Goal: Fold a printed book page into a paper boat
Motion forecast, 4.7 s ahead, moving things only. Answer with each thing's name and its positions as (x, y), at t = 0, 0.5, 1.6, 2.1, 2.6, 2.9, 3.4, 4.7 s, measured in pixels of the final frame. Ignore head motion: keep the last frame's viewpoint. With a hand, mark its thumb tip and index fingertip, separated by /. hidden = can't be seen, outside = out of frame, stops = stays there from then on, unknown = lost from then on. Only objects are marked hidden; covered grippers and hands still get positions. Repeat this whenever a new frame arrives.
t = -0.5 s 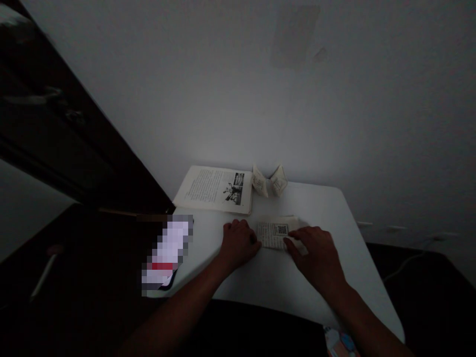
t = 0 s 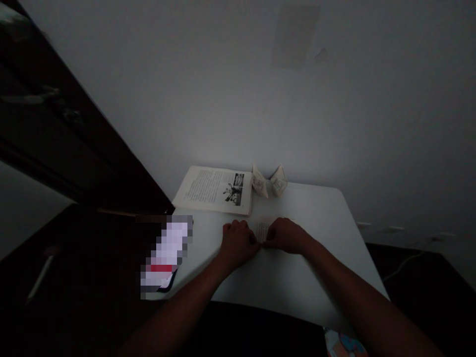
loose printed book page: (274, 230) (273, 232) (279, 236) (278, 236) (277, 235) (276, 234) (274, 224) (284, 225)
left hand: (261, 244)/(254, 245) (259, 244)/(254, 245) (259, 245)/(253, 243) (256, 241)/(253, 234) (261, 248)/(255, 227) (259, 247)/(257, 230) (256, 234)/(255, 234) (271, 249)/(271, 249)
right hand: (265, 246)/(270, 246) (270, 248)/(274, 246) (301, 252)/(309, 258) (300, 252)/(306, 252) (297, 238)/(299, 232) (296, 233)/(298, 230) (291, 235)/(299, 214) (305, 226)/(303, 228)

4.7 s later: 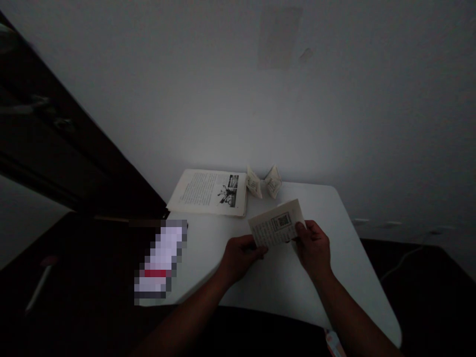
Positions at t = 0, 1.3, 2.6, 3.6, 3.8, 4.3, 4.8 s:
loose printed book page: (277, 225) (278, 228) (275, 213) (275, 221) (272, 214) (279, 216) (273, 211)
left hand: (265, 249)/(265, 250) (268, 251)/(265, 243) (277, 237)/(278, 248) (274, 245)/(271, 249) (272, 240)/(269, 247) (278, 241)/(278, 246) (271, 235)/(271, 236)
right hand: (298, 225)/(297, 227) (300, 229)/(301, 234) (275, 238)/(275, 241) (316, 216)/(316, 219) (306, 219)/(298, 222) (276, 238)/(280, 249) (273, 242)/(272, 241)

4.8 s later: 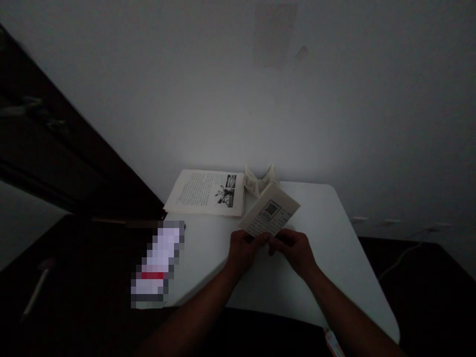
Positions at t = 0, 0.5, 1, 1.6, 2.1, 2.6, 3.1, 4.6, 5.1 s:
loose printed book page: (271, 211) (264, 221) (259, 225) (261, 223) (264, 218) (266, 214) (265, 237) (265, 241) (267, 233)
left hand: (268, 235)/(268, 236) (259, 229)/(260, 228) (254, 226)/(254, 223) (245, 217)/(245, 215) (259, 239)/(259, 230) (243, 251)/(262, 229) (244, 245)/(257, 229) (248, 248)/(252, 247) (246, 244)/(249, 244)
right hand: (271, 242)/(270, 241) (268, 248)/(272, 251) (267, 251)/(271, 251) (269, 249)/(273, 250) (269, 244)/(270, 245) (284, 236)/(299, 211) (274, 258)/(266, 254) (266, 272)/(261, 260) (270, 250)/(269, 254)

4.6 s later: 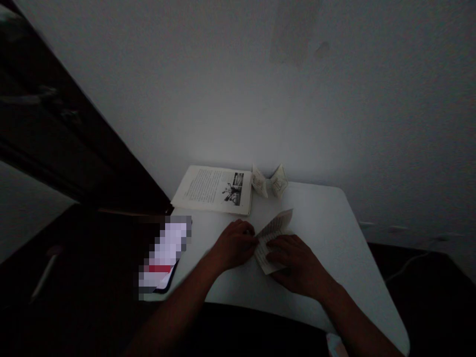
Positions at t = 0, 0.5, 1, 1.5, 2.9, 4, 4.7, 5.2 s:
loose printed book page: (273, 241) (275, 233) (279, 230) stops
left hand: (255, 247)/(259, 246) (253, 243)/(256, 243) (257, 240)/(263, 239) (262, 257)/(270, 245) (268, 259)/(267, 237) (267, 258)/(257, 231) (268, 261)/(264, 235) (268, 259)/(260, 232)
right hand: (273, 272)/(268, 260) (278, 250)/(277, 254) (281, 238)/(281, 247) (280, 238)/(281, 248) (283, 234)/(286, 246) stops

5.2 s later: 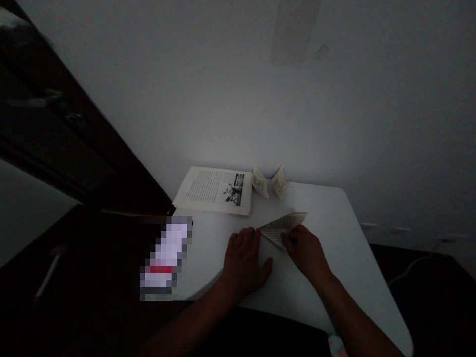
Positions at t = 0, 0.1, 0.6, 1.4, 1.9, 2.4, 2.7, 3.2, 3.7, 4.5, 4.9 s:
left hand: (269, 260)/(261, 232) (269, 259)/(261, 232) (270, 259)/(262, 232) (269, 260)/(269, 240) (268, 259)/(275, 245) (269, 264)/(280, 249) (273, 267)/(281, 247) (273, 268)/(273, 243) (273, 267)/(275, 245) (255, 257)/(264, 235) (255, 257)/(264, 234)
right hand: (284, 234)/(287, 247) (284, 234)/(287, 247) (284, 234)/(287, 246) (284, 233)/(287, 246) (284, 233)/(287, 246) (284, 234)/(288, 247) (282, 237)/(289, 246) (286, 250)/(293, 248) (292, 254)/(295, 250) (265, 233)/(269, 238) (286, 249)/(289, 252)

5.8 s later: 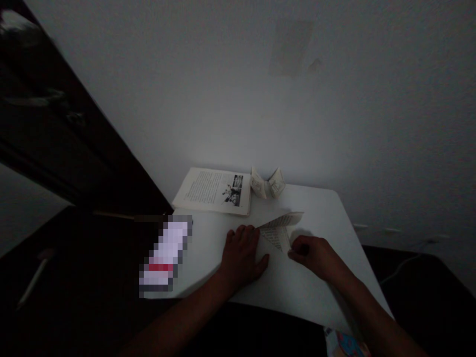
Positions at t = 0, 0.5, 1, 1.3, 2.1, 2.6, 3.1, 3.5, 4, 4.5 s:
loose printed book page: (282, 232) (283, 235) (278, 245) (273, 248) (273, 248) (275, 248) (274, 247) (274, 243) stops
left hand: (267, 256)/(261, 231) (265, 255)/(260, 231) (263, 255)/(265, 237) (259, 250)/(270, 239) (270, 246)/(273, 235) (267, 270)/(271, 240) (266, 268)/(272, 243) (267, 264)/(271, 243) (269, 263)/(270, 246) (268, 255)/(264, 257)
right hand: (291, 253)/(297, 256) (291, 219)/(294, 211) (289, 233)/(291, 221) (285, 241)/(276, 234) (278, 247)/(266, 230) (284, 270)/(275, 240) (287, 267)/(279, 250) (287, 259)/(281, 261) (283, 256)/(280, 258) (282, 257)/(280, 257)

